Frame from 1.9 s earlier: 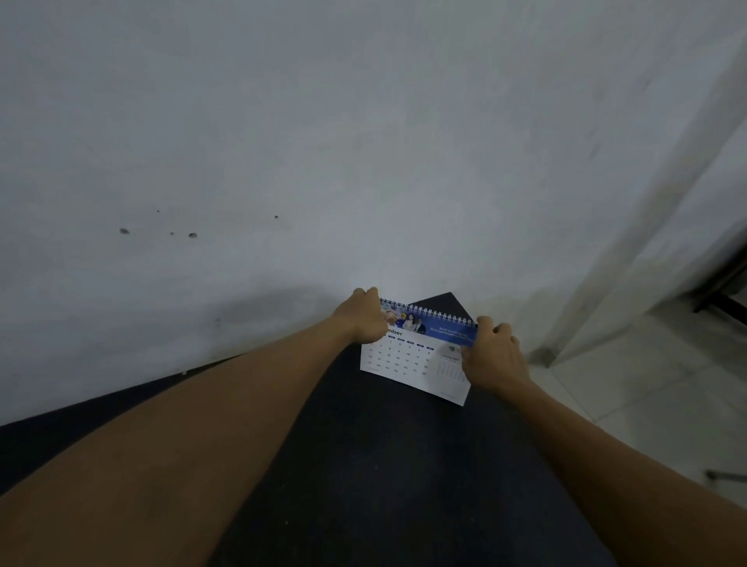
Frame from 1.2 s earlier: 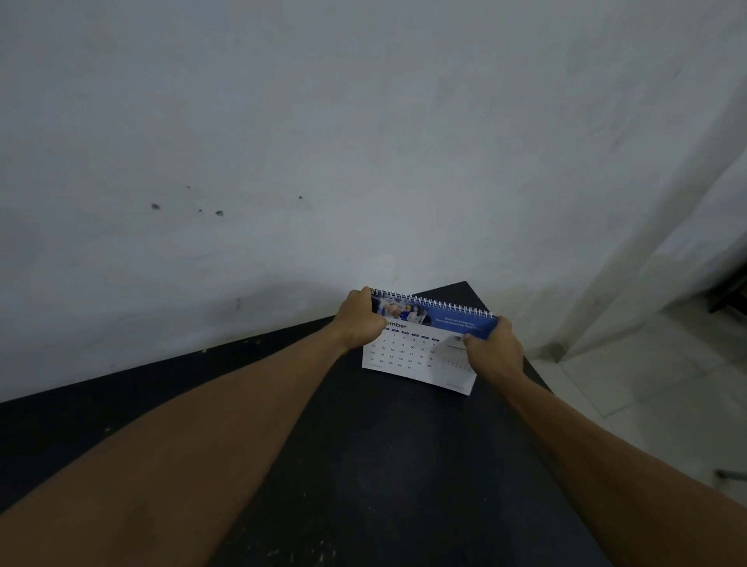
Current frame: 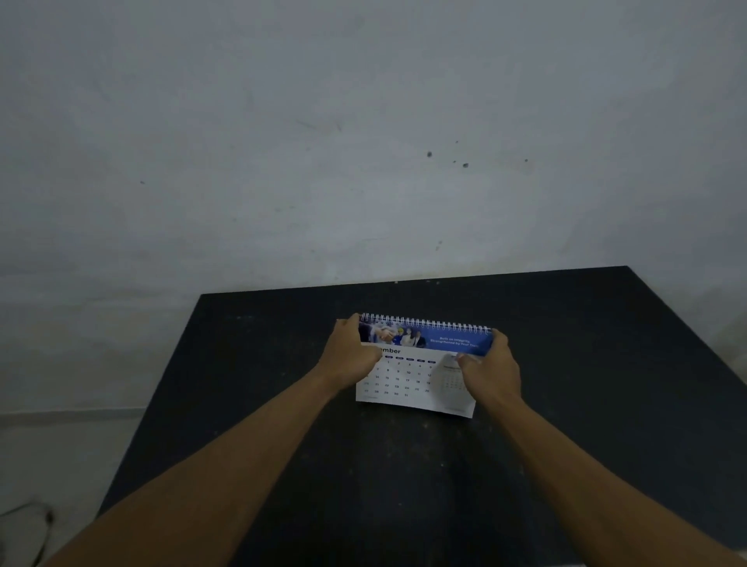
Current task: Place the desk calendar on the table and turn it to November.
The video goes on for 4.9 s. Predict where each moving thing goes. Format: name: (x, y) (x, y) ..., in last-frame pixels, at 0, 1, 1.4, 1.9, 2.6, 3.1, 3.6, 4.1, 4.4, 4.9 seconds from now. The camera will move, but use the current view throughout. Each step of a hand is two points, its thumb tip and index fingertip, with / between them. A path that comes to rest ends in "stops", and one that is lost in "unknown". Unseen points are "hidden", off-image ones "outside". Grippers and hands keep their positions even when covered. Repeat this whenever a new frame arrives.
spiral-bound desk calendar: (420, 365) (422, 401) (424, 407) (426, 416) (429, 433) (428, 466) (411, 489) (395, 471) (384, 444) (387, 432)
left hand: (377, 356)/(376, 332) (366, 410)/(347, 357) (366, 409)/(345, 360) (372, 426)/(358, 378) (395, 400)/(367, 370) (442, 455)/(422, 411) (425, 503)/(419, 500) (375, 482)/(368, 482) (369, 480)/(362, 484) (350, 469)/(345, 473)
right hand: (457, 358)/(487, 330) (462, 387)/(486, 349) (471, 395)/(485, 366) (471, 404)/(484, 380) (501, 434)/(495, 434) (472, 473)/(481, 471) (423, 499)/(425, 494) (398, 477)/(389, 469) (399, 394)/(399, 370) (412, 384)/(414, 359)

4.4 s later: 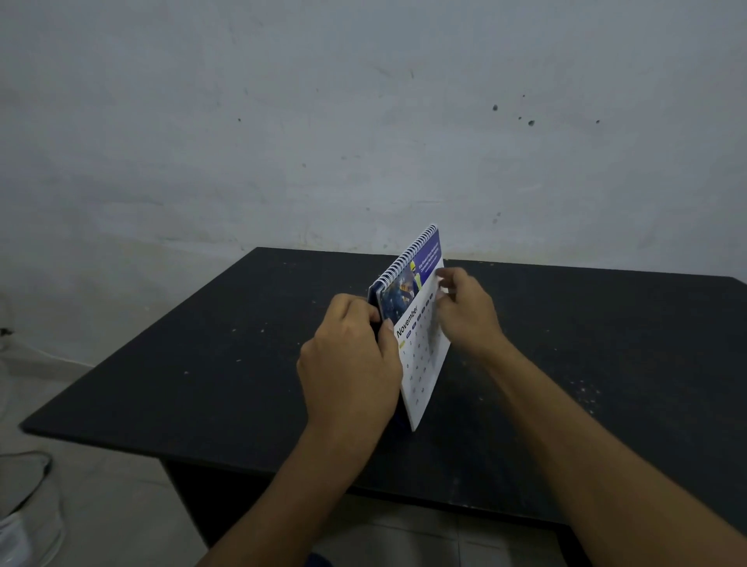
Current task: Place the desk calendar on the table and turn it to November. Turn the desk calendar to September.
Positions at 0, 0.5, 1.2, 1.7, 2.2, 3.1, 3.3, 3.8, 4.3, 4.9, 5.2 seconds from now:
spiral-bound desk calendar: (411, 321) (416, 321) (440, 323) (459, 333) (462, 335) (468, 350) (473, 345) (466, 332) stops
left hand: (388, 317)/(378, 324) (367, 309)/(360, 315) (367, 300)/(362, 281) (394, 311)/(377, 281) (393, 332)/(385, 307) (356, 316)/(368, 311) (348, 307)/(354, 304) (354, 310)/(355, 287) (384, 311)/(379, 279) (388, 324)/(393, 293) (388, 325)/(388, 296)
right hand: (436, 291)/(439, 271) (452, 297)/(458, 275) (506, 333)/(509, 303) (528, 351)/(542, 319) (525, 365)/(544, 320) (578, 328)/(569, 315) (587, 324)/(574, 300) (577, 300)/(575, 269) (579, 226)/(575, 226) (564, 237)/(580, 226) (564, 249)/(562, 246)

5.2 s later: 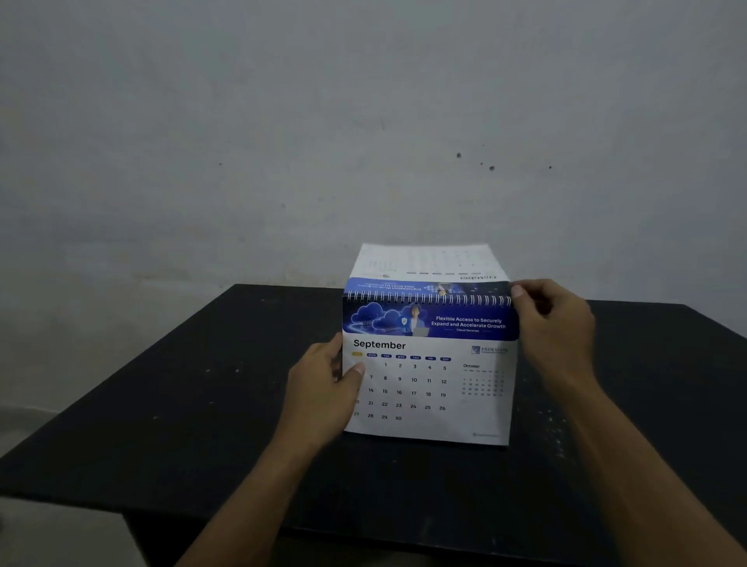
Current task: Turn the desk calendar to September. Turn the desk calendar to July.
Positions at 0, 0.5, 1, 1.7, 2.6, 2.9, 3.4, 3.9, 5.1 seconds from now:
spiral-bound desk calendar: (430, 369) (429, 369) (430, 369) (429, 373) (432, 381) (435, 384) (433, 371) (431, 364) (432, 364)
left hand: (359, 363)/(359, 333) (360, 363)/(360, 335) (362, 372)/(361, 340) (365, 379)/(360, 350) (341, 343)/(369, 372) (320, 334)/(366, 359) (310, 334)/(356, 364) (330, 335)/(363, 355) (366, 353)/(379, 351)
right hand: (518, 287)/(517, 283) (520, 294)/(509, 313) (502, 340)/(515, 319) (481, 405)/(526, 350) (510, 386)/(526, 365) (539, 375)/(527, 363) (543, 331)/(538, 311) (531, 277)/(535, 277) (528, 253)/(534, 256)

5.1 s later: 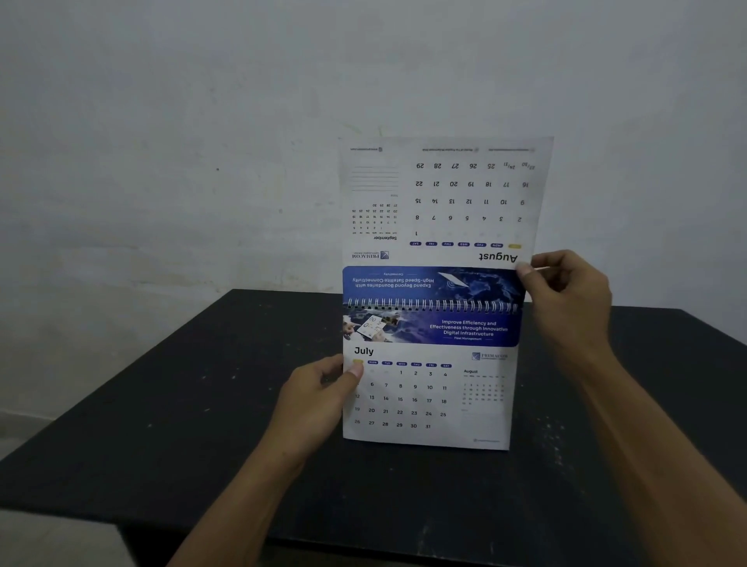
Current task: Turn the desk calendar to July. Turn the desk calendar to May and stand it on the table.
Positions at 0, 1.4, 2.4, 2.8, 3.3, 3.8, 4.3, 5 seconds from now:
spiral-bound desk calendar: (430, 372) (430, 376) (428, 376) (429, 380) (429, 388) (432, 390) (431, 374) (431, 373)
left hand: (363, 361)/(376, 359) (373, 386)/(378, 370) (376, 392)/(366, 367) (360, 390)/(349, 367) (347, 376)/(333, 364) (325, 350)/(345, 341) (337, 311)/(345, 296) (355, 285)/(355, 282)
right hand: (525, 261)/(531, 263) (519, 308)/(510, 315) (517, 311)/(511, 312) (517, 310)/(509, 312) (518, 314)/(512, 310) (526, 319)/(513, 314) (515, 336)/(510, 313) (524, 322)/(512, 311)

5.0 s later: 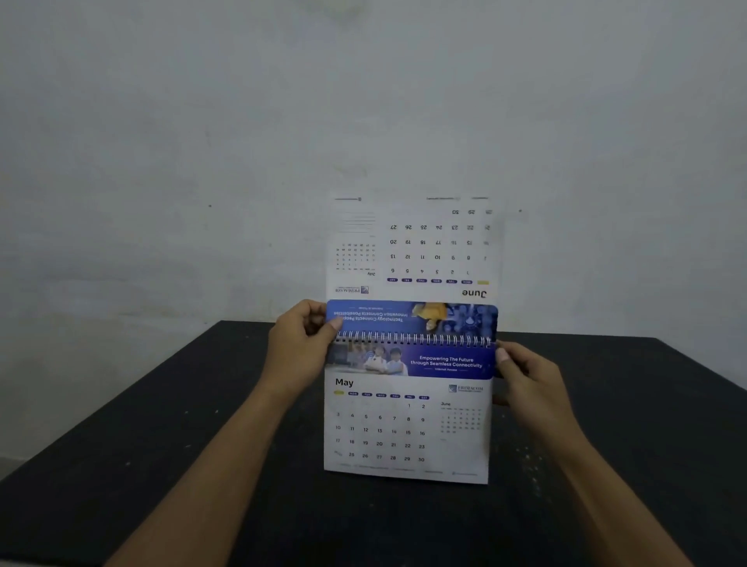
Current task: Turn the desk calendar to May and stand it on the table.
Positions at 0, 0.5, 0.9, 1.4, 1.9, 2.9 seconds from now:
spiral-bound desk calendar: (409, 404) (407, 410) (407, 407) (408, 407) (499, 376) (594, 326)
left hand: (336, 318)/(335, 316) (334, 321)/(341, 333) (340, 343)/(338, 344) (357, 429)/(341, 380) (440, 390)/(440, 353) (557, 343)/(552, 311)
right hand: (496, 354)/(484, 343) (492, 356)/(496, 334) (489, 364)/(489, 346) (464, 409)/(481, 362) (550, 374)/(564, 345) (615, 319)/(644, 308)

